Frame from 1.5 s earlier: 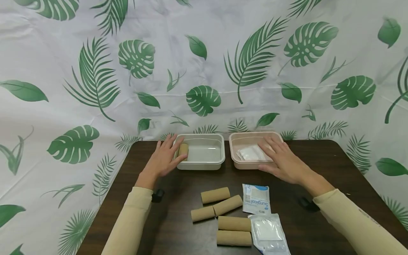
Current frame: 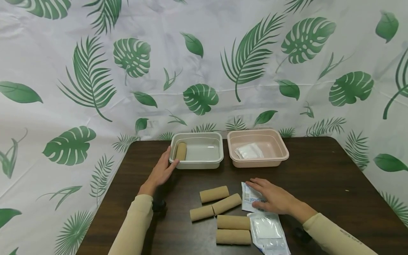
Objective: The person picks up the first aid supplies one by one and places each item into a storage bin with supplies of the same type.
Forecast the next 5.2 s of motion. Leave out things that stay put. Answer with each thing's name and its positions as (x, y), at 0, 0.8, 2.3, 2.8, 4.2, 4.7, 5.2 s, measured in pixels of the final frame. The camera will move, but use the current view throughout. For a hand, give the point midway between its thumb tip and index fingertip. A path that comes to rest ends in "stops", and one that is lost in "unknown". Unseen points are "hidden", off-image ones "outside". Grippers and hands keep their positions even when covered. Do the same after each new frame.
white surgical dressing packet with blue print: (254, 197) (256, 197) (259, 161) (265, 146) (261, 149) stops
right hand: (251, 192) (252, 187) (269, 151) (278, 140) (277, 142) (274, 164) (267, 204)

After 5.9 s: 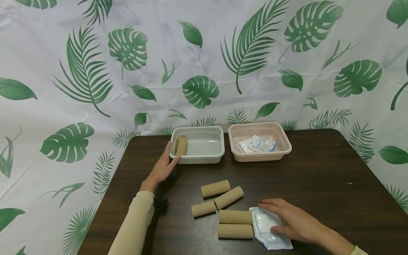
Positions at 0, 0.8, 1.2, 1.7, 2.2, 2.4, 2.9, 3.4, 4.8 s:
clear-fronted gauze pad packet: (270, 227) (270, 227) (271, 227) (272, 227) (273, 228) (274, 228) (273, 225) (272, 223) (265, 154)
right hand: (265, 217) (265, 218) (265, 216) (267, 218) (269, 214) (270, 212) (273, 209) (273, 207) (278, 148)

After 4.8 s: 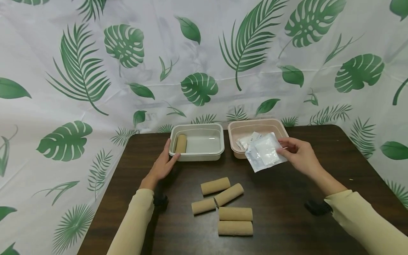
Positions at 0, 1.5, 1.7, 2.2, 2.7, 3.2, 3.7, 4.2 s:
clear-fronted gauze pad packet: (265, 152) (259, 135) (258, 135) (254, 136) (256, 138) (259, 142) stops
right hand: (278, 145) (271, 133) (270, 132) (265, 133) (269, 134) (274, 137) (272, 143) (252, 171)

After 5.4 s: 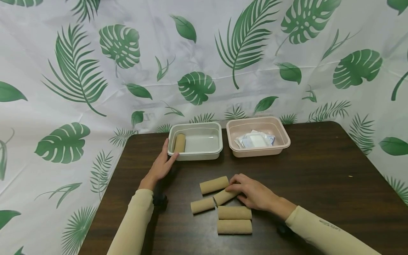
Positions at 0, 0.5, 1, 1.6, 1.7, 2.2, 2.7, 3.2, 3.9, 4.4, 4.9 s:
slim tan bandage roll: (228, 194) (228, 194) (227, 194) (228, 187) (227, 185) (215, 169) (214, 148) (210, 141) stops
right hand: (232, 194) (232, 193) (232, 194) (233, 187) (232, 185) (222, 170) (218, 150) (213, 143) (213, 140) (218, 146) (224, 167)

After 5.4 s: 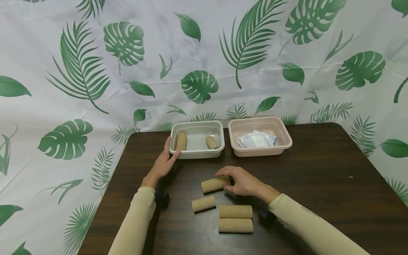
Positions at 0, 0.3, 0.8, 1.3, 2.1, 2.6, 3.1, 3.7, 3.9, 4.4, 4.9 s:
thick tan bandage roll: (215, 184) (215, 184) (215, 183) (215, 183) (217, 183) (219, 182) (217, 178) (214, 168) (212, 161) (208, 142) (203, 139)
right hand: (221, 181) (220, 183) (220, 182) (220, 182) (221, 183) (224, 183) (223, 179) (220, 170) (218, 163) (214, 146) (208, 141)

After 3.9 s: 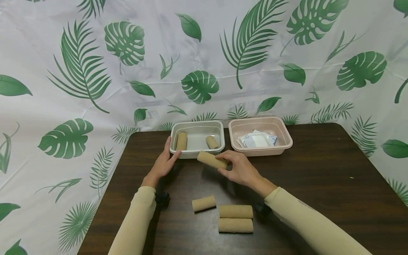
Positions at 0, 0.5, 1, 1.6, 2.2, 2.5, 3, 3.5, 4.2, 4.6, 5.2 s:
thick tan bandage roll: (212, 161) (209, 142) (204, 139) (203, 145) (204, 143) (203, 145) stops
right hand: (218, 163) (214, 146) (208, 141) (205, 143) (206, 143) (204, 145) (204, 144) (204, 145) (210, 141) (219, 141) (229, 170)

